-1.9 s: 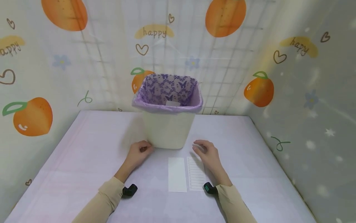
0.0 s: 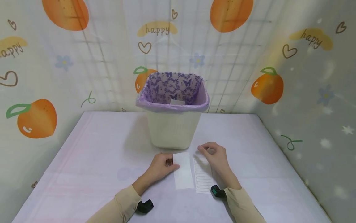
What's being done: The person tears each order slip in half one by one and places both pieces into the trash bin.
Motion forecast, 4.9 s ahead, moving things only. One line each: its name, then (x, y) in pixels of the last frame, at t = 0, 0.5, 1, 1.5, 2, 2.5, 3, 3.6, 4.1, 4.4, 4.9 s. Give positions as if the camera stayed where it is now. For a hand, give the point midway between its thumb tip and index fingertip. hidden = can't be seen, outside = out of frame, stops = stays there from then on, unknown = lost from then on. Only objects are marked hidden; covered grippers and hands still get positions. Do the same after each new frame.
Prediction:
plain white paper slip: (183, 170) (182, 159) (182, 161) (178, 167) (178, 167) (178, 168) (179, 169) (177, 165) (179, 157) (180, 154) (180, 145)
left hand: (187, 164) (187, 156) (188, 159) (188, 158) (188, 158) (188, 158) (188, 158) (188, 153) (190, 146) (191, 142) (192, 134)
right hand: (209, 147) (200, 153) (196, 153) (190, 159) (190, 159) (189, 160) (189, 160) (189, 156) (191, 149) (192, 145) (194, 137)

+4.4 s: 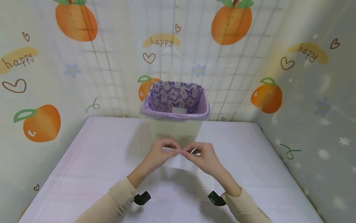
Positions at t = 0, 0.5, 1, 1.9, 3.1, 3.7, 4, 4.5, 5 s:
plain white paper slip: (181, 160) (181, 151) (181, 146) (180, 126) (180, 94) (180, 83) (181, 78) (181, 77) (178, 84)
left hand: (192, 149) (193, 141) (194, 135) (192, 116) (192, 84) (193, 73) (194, 69) (193, 68) (190, 80)
right hand: (193, 152) (195, 144) (196, 138) (196, 118) (195, 86) (196, 74) (197, 70) (197, 68) (194, 67)

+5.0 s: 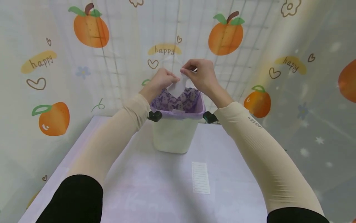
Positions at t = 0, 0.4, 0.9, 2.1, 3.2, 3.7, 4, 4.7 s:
plain white paper slip: (178, 87) (174, 96) hidden hidden hidden hidden hidden hidden
left hand: (189, 84) (186, 92) (185, 89) (160, 85) (145, 101) (145, 112) (143, 117) (145, 130)
right hand: (193, 72) (194, 69) (194, 79) (221, 90) (228, 115) (229, 122) (225, 129) (222, 142)

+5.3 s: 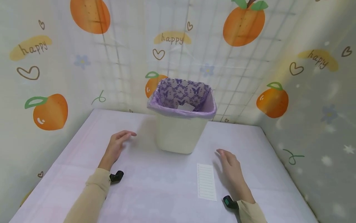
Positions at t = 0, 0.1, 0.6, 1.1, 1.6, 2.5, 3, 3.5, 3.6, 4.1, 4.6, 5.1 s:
lined white order slip: (206, 181) (206, 181) (206, 181) (206, 183) (195, 175) (179, 172) (173, 174) (176, 181) (176, 182) (176, 181) (176, 179) (181, 165)
left hand: (147, 134) (147, 135) (151, 137) (163, 145) (175, 153) (185, 164) (184, 164) (188, 169) (188, 170) (187, 169) (187, 167) (192, 154)
right hand: (229, 149) (228, 150) (212, 164) (212, 169) (210, 162) (197, 162) (191, 168) (190, 171) (190, 171) (190, 171) (191, 169) (195, 157)

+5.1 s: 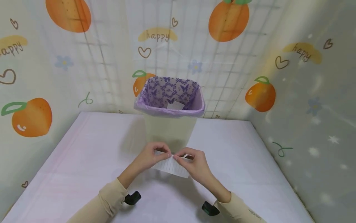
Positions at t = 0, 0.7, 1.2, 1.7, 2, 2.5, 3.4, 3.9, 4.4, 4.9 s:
lined white order slip: (172, 164) (172, 140) (173, 123) (175, 110) (176, 99) (176, 88) (176, 82) (160, 95) (158, 94) hidden
left hand: (183, 153) (183, 129) (185, 112) (187, 99) (188, 88) (187, 78) (185, 81) (178, 84) (175, 84) (164, 79)
right hand: (186, 155) (188, 131) (190, 115) (192, 101) (193, 90) (192, 78) (193, 70) (201, 57) (200, 69) (218, 71)

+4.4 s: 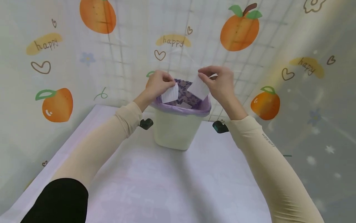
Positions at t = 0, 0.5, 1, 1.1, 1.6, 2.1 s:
left hand: (186, 85) (177, 80) (162, 82) (158, 85) (145, 95) (137, 108)
right hand: (210, 74) (226, 77) (235, 89) (237, 93) (240, 106) (236, 122)

